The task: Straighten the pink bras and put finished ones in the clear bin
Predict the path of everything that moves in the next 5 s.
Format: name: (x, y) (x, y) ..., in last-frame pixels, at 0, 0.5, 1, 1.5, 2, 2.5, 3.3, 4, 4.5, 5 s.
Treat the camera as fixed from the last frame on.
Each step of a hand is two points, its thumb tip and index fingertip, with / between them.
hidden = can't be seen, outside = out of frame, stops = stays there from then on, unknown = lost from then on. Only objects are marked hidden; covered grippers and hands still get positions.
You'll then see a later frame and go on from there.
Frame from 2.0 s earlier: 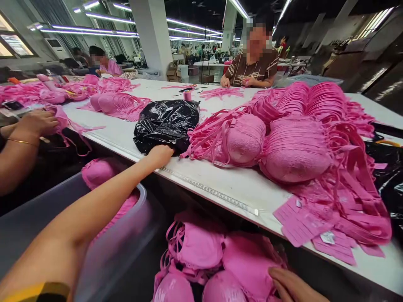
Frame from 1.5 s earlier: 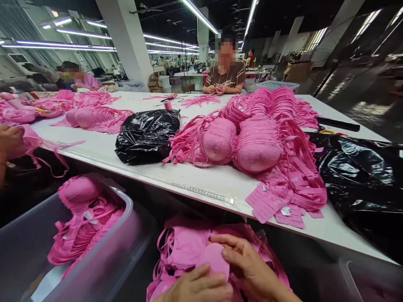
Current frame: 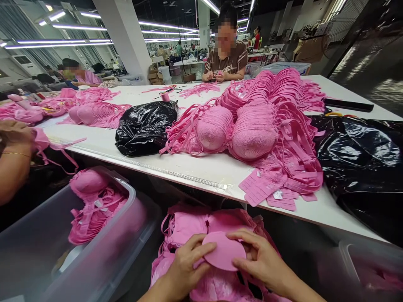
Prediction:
pink oval bra pad: (224, 251) (224, 263) (220, 257) (225, 250) (224, 255) (227, 254) (228, 248) (233, 252) (243, 260) (253, 240)
left hand: (208, 260)/(220, 249) (208, 271)/(223, 264) (219, 251)/(217, 247) (225, 252)/(228, 246) (222, 246)/(221, 247) (225, 255)/(229, 250) (226, 246)/(222, 241) (233, 252)/(239, 252) (241, 263)/(247, 267) (239, 237)/(242, 239)
right hand: (232, 260)/(223, 239) (231, 287)/(216, 256) (224, 264)/(221, 236) (226, 251)/(228, 253) (225, 262)/(218, 252) (227, 252)/(230, 252) (240, 256)/(227, 254) (245, 258)/(235, 257) (245, 265)/(245, 271) (266, 245)/(259, 247)

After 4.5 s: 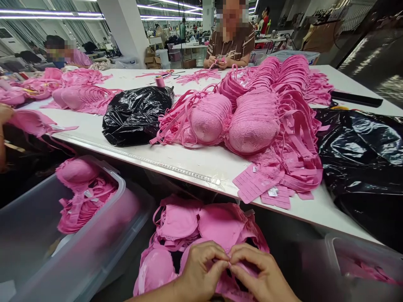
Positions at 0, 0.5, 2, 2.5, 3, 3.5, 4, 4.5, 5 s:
pink oval bra pad: (229, 259) (242, 238) (240, 242) (239, 244) (239, 246) (249, 252) (235, 248) (237, 250) (242, 257)
left hand: (228, 262)/(233, 267) (228, 234)/(231, 235) (230, 240)/(230, 241) (230, 243)/(231, 244) (229, 241)/(231, 246) (244, 244)/(240, 246) (236, 244)/(234, 243) (245, 256)/(242, 249) (242, 261)/(246, 261)
right hand: (232, 264)/(230, 271) (255, 243)/(248, 245) (248, 251)/(238, 246) (245, 246)/(236, 244) (248, 247)/(242, 244) (242, 251)/(237, 241) (248, 258)/(234, 244) (248, 257)/(237, 251) (249, 261)/(244, 257)

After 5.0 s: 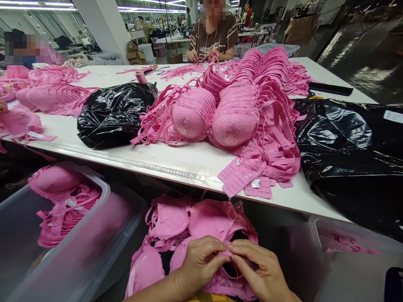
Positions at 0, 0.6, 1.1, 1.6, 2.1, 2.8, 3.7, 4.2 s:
pink oval bra pad: (227, 251) (224, 239) (227, 241) (226, 239) (231, 240) (230, 237) (224, 234) (225, 238)
pink bra: (190, 218) (188, 218) (189, 219) (190, 219) (190, 219) (186, 218) (180, 217) (181, 218)
left hand: (227, 255)/(231, 254) (216, 234)/(218, 242) (216, 237)/(218, 238) (216, 235)/(219, 240) (208, 235)/(207, 236) (215, 233)/(211, 233) (216, 234)/(218, 233) (217, 237)/(219, 254)
right hand: (234, 254)/(228, 252) (234, 244)/(227, 242) (234, 241)/(227, 238) (230, 244)/(221, 240) (227, 234)/(224, 231) (222, 230)/(222, 232) (219, 232)/(217, 231) (219, 234)/(218, 232)

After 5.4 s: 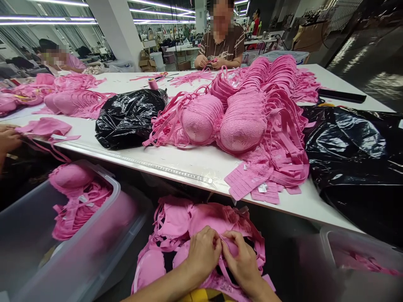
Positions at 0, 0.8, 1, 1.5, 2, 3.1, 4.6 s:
right hand: (226, 241)/(225, 236) (231, 248)/(221, 239) (231, 252)/(222, 235) (232, 249)/(223, 242) (225, 245)/(223, 234) (224, 244)/(219, 236) (228, 240)/(226, 234)

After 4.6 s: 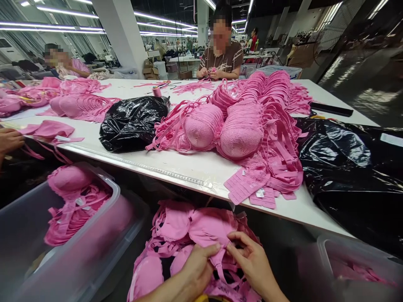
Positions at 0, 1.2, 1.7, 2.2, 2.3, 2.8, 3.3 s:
pink bra: (190, 223) (189, 223) (190, 226) (189, 235) (192, 235) (186, 233) (185, 231)
left hand: (224, 243)/(221, 240) (226, 254)/(223, 241) (217, 242)/(217, 237) (211, 249)/(204, 229) (213, 251)/(205, 229) (202, 247)/(198, 229) (199, 241)/(198, 230)
right hand: (228, 244)/(226, 238) (222, 244)/(215, 245) (221, 238)/(221, 224) (207, 237)/(206, 234) (204, 240)/(205, 237) (203, 242)/(199, 230) (200, 237)/(201, 234)

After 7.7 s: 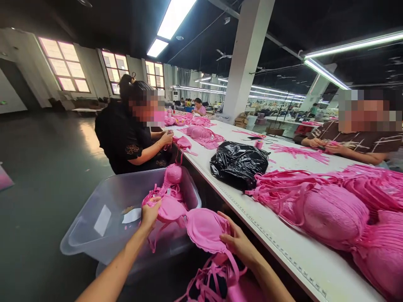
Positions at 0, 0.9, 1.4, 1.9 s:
pink bra: (186, 217) (178, 205) (178, 204) (175, 200)
left hand: (164, 198)/(162, 197) (156, 192)/(154, 191) unknown
right hand: (221, 237)/(217, 214) (203, 216)/(201, 212) (202, 211)/(202, 211) (199, 208)/(199, 208)

